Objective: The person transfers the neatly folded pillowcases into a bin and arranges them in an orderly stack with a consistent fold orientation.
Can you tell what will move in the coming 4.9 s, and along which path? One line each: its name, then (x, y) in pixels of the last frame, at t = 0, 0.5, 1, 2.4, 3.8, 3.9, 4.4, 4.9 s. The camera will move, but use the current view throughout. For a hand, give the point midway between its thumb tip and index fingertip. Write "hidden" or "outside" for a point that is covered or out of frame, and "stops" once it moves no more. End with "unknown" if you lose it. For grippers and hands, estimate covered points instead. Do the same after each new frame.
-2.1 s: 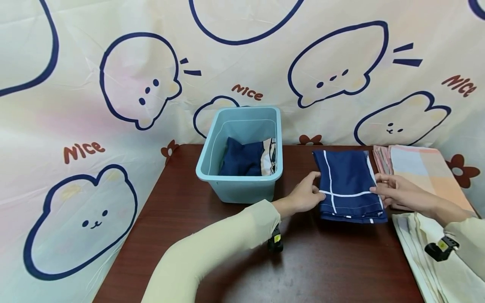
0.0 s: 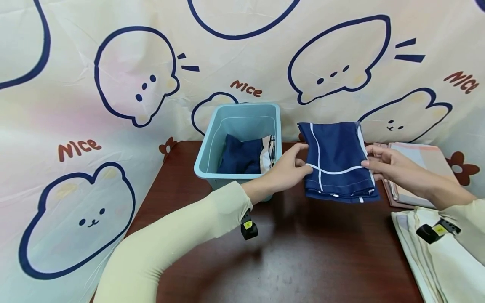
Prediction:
folded navy pillowcases with white lines: (337, 162) (331, 155) (318, 151) (292, 142) (264, 142) (262, 141) (255, 137) (249, 137)
left hand: (306, 155) (298, 148) (286, 146) (262, 137) (236, 136) (235, 135) (229, 132) (223, 132)
right hand: (354, 162) (349, 157) (336, 152) (308, 144) (278, 142) (276, 141) (269, 137) (262, 138)

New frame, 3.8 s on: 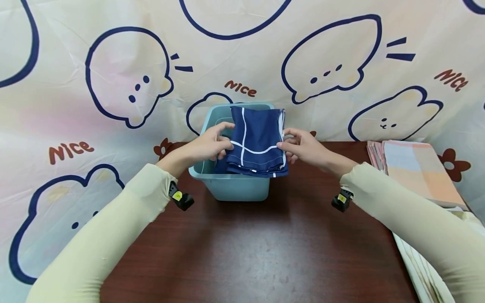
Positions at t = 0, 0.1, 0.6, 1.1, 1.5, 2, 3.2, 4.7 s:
folded navy pillowcases with white lines: (258, 141) (257, 140) (248, 137) (243, 137) (239, 137) (237, 140) (234, 157) (241, 156)
left hand: (230, 136) (229, 135) (223, 133) (217, 132) (216, 133) (217, 134) (222, 144) (226, 137)
right hand: (272, 141) (270, 141) (263, 137) (257, 138) (251, 136) stops

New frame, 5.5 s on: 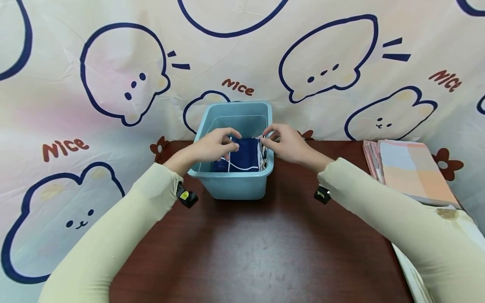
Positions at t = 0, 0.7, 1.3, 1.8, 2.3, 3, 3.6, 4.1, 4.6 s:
folded white floral pillowcases: (455, 224) (455, 224) (455, 224) (455, 224) (455, 224) (455, 224) (455, 224) (430, 254) (426, 253)
left hand: (236, 142) (250, 149) (264, 164) (272, 174) (281, 187) (286, 199) (295, 208) stops
right hand: (257, 138) (271, 150) (285, 162) (297, 172) (315, 179) (344, 194) (376, 210) (384, 214) (391, 220)

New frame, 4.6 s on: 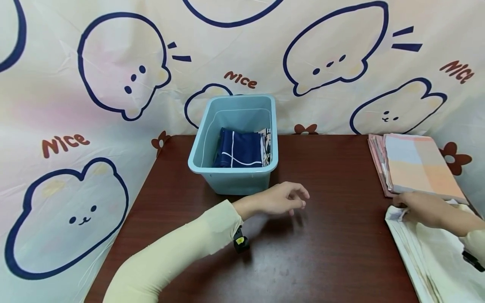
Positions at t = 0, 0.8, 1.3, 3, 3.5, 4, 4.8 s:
folded white floral pillowcases: (438, 252) (401, 247) (407, 252) (402, 248) (393, 241) (385, 234) (376, 229)
left hand: (302, 202) (312, 214) (319, 221) (346, 222) (347, 221) (343, 220) (338, 211)
right hand: (397, 217) (360, 201) (351, 195) unknown

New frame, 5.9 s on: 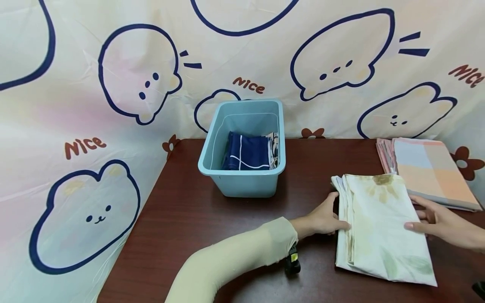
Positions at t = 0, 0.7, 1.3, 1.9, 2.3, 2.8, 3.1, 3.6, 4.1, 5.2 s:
folded white floral pillowcases: (381, 226) (379, 225) (374, 223) (371, 219) (370, 216) (368, 213) (367, 210) (364, 205) (361, 198) (347, 183)
left hand: (341, 208) (337, 206) (333, 204) (330, 200) (330, 197) (327, 193) (327, 191) (322, 188) (319, 181) (307, 163)
right hand: (397, 207) (396, 204) (392, 198) (390, 197) (390, 196) (389, 193) (388, 189) (383, 185) (381, 180) (371, 164)

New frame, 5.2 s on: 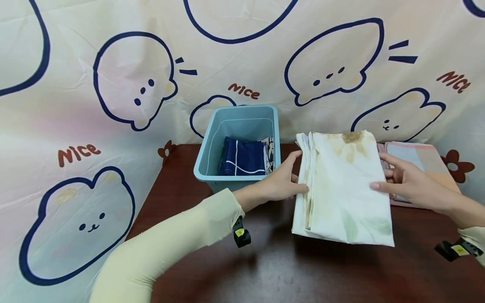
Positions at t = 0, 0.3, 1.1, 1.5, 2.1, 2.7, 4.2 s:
folded white floral pillowcases: (341, 187) (336, 183) (324, 172) (317, 165) (305, 155) (293, 151) (271, 143)
left hand: (302, 167) (298, 164) (285, 154) (280, 147) (269, 137) (258, 132) (239, 126)
right hand: (364, 167) (358, 164) (345, 153) (338, 147) (327, 136) (316, 131) (292, 125)

